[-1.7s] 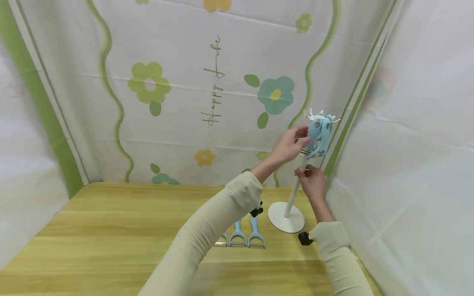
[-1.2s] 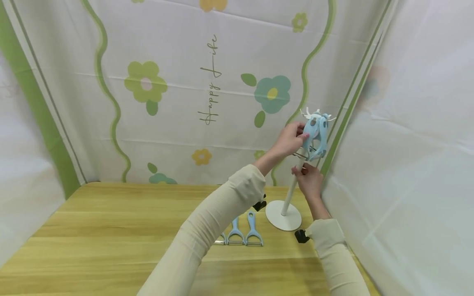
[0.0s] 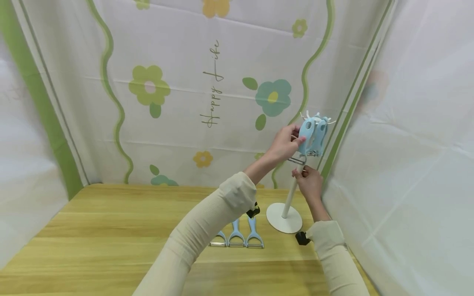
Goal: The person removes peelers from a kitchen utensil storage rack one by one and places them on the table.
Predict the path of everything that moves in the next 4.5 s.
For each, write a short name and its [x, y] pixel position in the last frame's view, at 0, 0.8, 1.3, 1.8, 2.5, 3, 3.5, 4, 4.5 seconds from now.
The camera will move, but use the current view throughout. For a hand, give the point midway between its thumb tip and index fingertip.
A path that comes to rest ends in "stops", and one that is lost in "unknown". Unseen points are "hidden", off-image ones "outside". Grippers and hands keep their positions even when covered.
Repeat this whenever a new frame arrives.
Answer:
light blue peeler: [304, 140] [292, 156] [279, 165] [271, 172] [258, 186] [244, 195] [230, 203] [215, 209] [205, 215]
left hand: [307, 137] [294, 153] [282, 164] [276, 170] [261, 185] [247, 193] [232, 201] [216, 208] [205, 215]

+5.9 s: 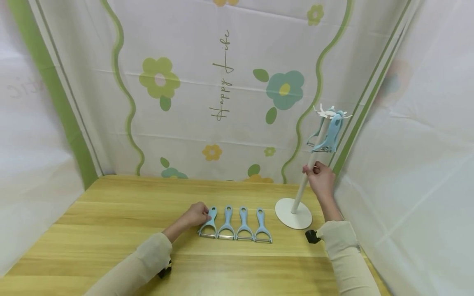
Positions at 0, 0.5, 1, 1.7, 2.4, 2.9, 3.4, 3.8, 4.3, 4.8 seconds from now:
light blue peeler: [331, 135] [331, 135] [331, 135] [331, 135] [331, 135] [331, 135] [323, 135] stops
left hand: [209, 219] [208, 212] [212, 205] [238, 192] [276, 174] [301, 147] [320, 131] [324, 138] stops

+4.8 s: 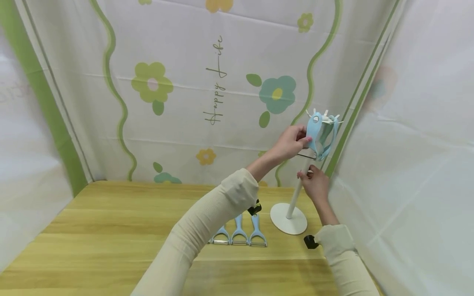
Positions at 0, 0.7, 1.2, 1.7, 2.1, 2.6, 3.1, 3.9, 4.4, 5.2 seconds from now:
light blue peeler: [312, 135] [293, 145] [280, 153] [265, 162] [251, 169] [239, 177] [228, 184] [204, 200] [189, 210] [184, 224]
left hand: [314, 139] [295, 149] [282, 157] [267, 165] [253, 173] [241, 182] [229, 189] [204, 200] [189, 210] [182, 224]

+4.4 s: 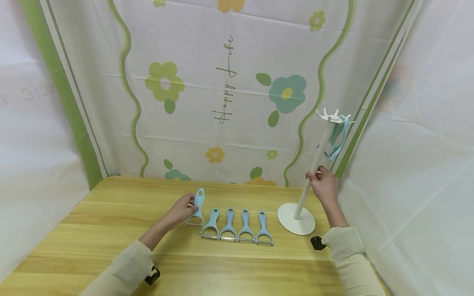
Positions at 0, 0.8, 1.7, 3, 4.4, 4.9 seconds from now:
light blue peeler: [198, 206] [193, 220] [194, 222] hidden hidden hidden
light blue peeler: [344, 139] [344, 139] [344, 139] [344, 139] [327, 139] [321, 142]
left hand: [198, 206] [191, 220] [191, 216] [266, 174] [330, 134] [321, 137]

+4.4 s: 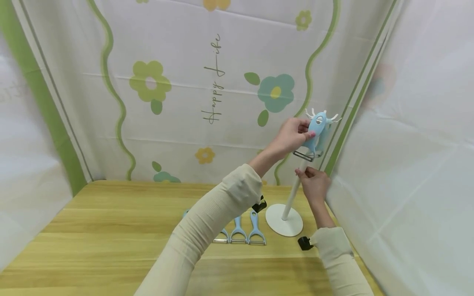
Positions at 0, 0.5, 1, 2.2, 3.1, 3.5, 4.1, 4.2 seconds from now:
light blue peeler: [313, 136] [307, 139] [295, 143] [270, 163] [249, 176] [239, 182] [216, 189] [210, 189]
left hand: [318, 132] [310, 135] [297, 140] [273, 163] [250, 176] [240, 183] [217, 190] [211, 190]

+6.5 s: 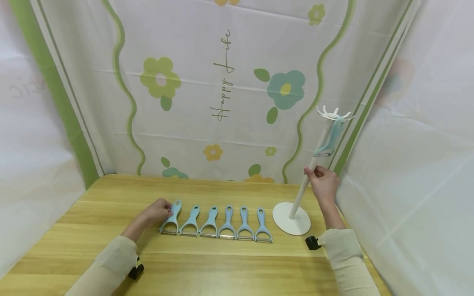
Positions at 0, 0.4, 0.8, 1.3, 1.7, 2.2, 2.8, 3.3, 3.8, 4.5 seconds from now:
pale teal peeler: [333, 138] [333, 138] [333, 138] [333, 138] [333, 138] [333, 138] [323, 136] [315, 138] [290, 153] [269, 167]
left hand: [170, 218] [172, 216] [171, 212] [211, 184] [271, 163] [322, 134] [327, 136] [318, 139] [293, 154] [271, 169]

